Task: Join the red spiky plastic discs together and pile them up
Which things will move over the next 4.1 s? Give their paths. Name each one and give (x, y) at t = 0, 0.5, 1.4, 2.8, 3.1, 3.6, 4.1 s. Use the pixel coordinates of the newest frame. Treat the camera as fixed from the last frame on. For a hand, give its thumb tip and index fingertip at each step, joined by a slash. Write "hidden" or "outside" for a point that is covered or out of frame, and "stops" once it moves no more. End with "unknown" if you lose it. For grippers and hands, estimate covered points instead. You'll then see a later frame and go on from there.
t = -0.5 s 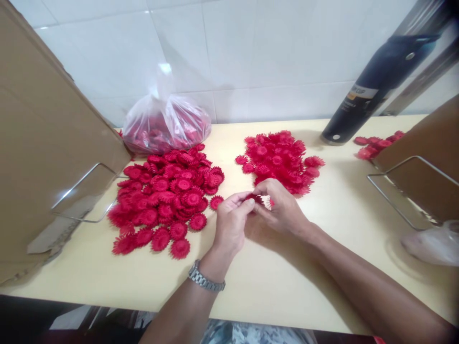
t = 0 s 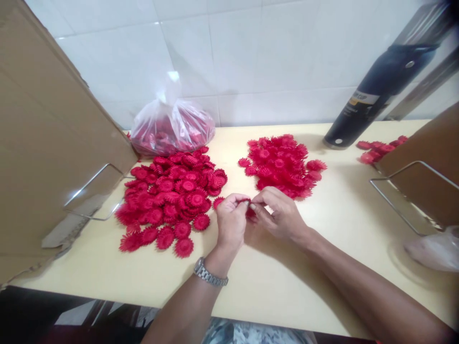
stack of red spiky plastic discs: (250, 209) (240, 204) hidden (256, 201) (259, 206) (255, 204) (248, 201)
right hand: (257, 202)/(257, 208) (255, 186)/(245, 181) (241, 170)/(234, 151) (258, 204)/(257, 202) (261, 205)/(262, 201) (262, 202)/(259, 208) (284, 182)/(285, 188)

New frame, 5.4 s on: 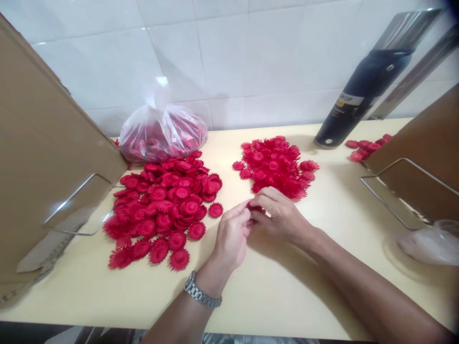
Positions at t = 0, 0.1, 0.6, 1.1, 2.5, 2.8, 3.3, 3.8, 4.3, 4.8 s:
stack of red spiky plastic discs: (251, 209) (251, 208) (250, 207) (254, 208) (252, 209) (254, 210) (252, 204) (249, 210) (235, 207) (242, 210)
left hand: (257, 210)/(264, 200) (258, 211)/(266, 200) (258, 213)/(265, 197) (259, 211)/(266, 197) (259, 211)/(266, 201) (256, 210)/(262, 201) (255, 207)/(261, 201) (249, 204)/(253, 200) (239, 201)/(238, 194) (260, 209)/(255, 208)
right hand: (254, 208)/(251, 212) (254, 207)/(250, 214) (257, 207)/(252, 211) (262, 205)/(261, 214) (258, 206)/(257, 216) (260, 203)/(264, 210) (250, 216)/(257, 211) (261, 203)/(257, 203) (266, 195)/(272, 202) (259, 204)/(268, 211)

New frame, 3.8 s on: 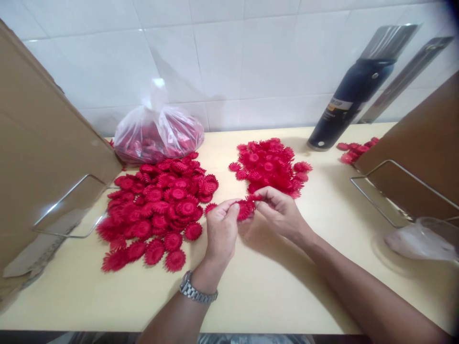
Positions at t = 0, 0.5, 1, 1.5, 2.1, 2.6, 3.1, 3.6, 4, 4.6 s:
stack of red spiky plastic discs: (244, 210) (231, 207) (237, 210) (233, 207) (245, 211) (243, 212) (247, 216) (249, 209) (249, 205) (253, 209)
left hand: (244, 204)/(248, 201) (234, 202)/(233, 195) (254, 209)/(250, 209) (246, 204)/(246, 207) (246, 207)/(247, 203) (247, 206)/(245, 211) (246, 204)/(239, 221) (246, 205)/(251, 217) (249, 210)/(254, 218) (252, 212)/(250, 226)
right hand: (256, 204)/(252, 203) (260, 195)/(266, 202) (254, 205)/(263, 212) (276, 185)/(273, 176) (282, 179)/(282, 168) (258, 201)/(256, 207) (254, 208)/(254, 212) (257, 208)/(254, 214) (253, 207)/(250, 206) (259, 207)/(258, 214)

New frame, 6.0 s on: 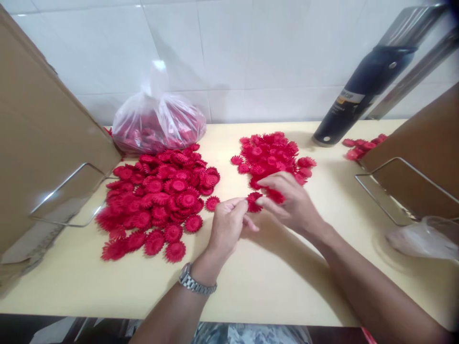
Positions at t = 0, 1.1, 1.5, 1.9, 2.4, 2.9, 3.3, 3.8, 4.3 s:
left hand: (249, 204)/(249, 215) (254, 203)/(252, 207) (251, 203)/(249, 196) (256, 208)/(259, 192) (250, 201)/(250, 191) (248, 197)/(252, 192) (252, 199)/(253, 206) (253, 204)/(245, 208) (253, 203)/(250, 198)
right hand: (265, 192)/(263, 185) (252, 201)/(258, 206) (249, 202)/(250, 203) (253, 200)/(253, 203) (254, 202)/(249, 202) (260, 195)/(263, 202) (256, 199)/(265, 206) (260, 195)/(262, 199) (251, 205)/(254, 203)

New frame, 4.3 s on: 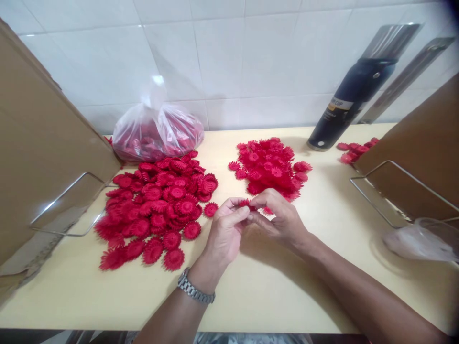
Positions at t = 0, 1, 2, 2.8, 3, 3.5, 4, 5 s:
stack of red spiky plastic discs: (245, 205) (248, 218) (242, 202) (250, 208) (251, 210) (251, 208) (251, 204) (249, 204)
left hand: (251, 209)/(248, 204) (248, 203)/(243, 222) (235, 200)/(236, 204) (247, 206)/(248, 207) (249, 208)/(252, 208) (246, 206)/(248, 213) (244, 205)/(250, 209) (250, 209)/(250, 212)
right hand: (250, 211)/(252, 210) (247, 216)/(247, 218) (261, 200)/(263, 205) (250, 210)/(254, 211) (251, 209)/(255, 216) (254, 206)/(254, 209) (256, 202)/(256, 209) (254, 206)/(252, 208)

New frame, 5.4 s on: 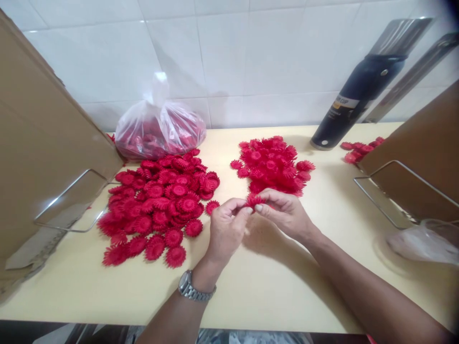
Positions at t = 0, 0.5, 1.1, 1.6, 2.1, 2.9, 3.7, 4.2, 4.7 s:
stack of red spiky plastic discs: (252, 202) (252, 209) (252, 212) (249, 207) (257, 210) (255, 207) (251, 201) (249, 203) (253, 201)
left hand: (251, 208)/(253, 209) (257, 207)/(256, 211) (250, 202)/(245, 222) (254, 210)/(250, 214) (254, 207)/(257, 201) (248, 205)/(250, 201) (243, 203)/(241, 207) (249, 205)/(246, 204) (226, 196)/(226, 195)
right hand: (256, 207)/(251, 204) (254, 206)/(257, 218) (254, 208)/(254, 211) (280, 181)/(282, 187) (258, 203)/(258, 214) (256, 205)/(258, 217) (268, 202)/(276, 215) (262, 196)/(261, 192) (283, 179)/(294, 198)

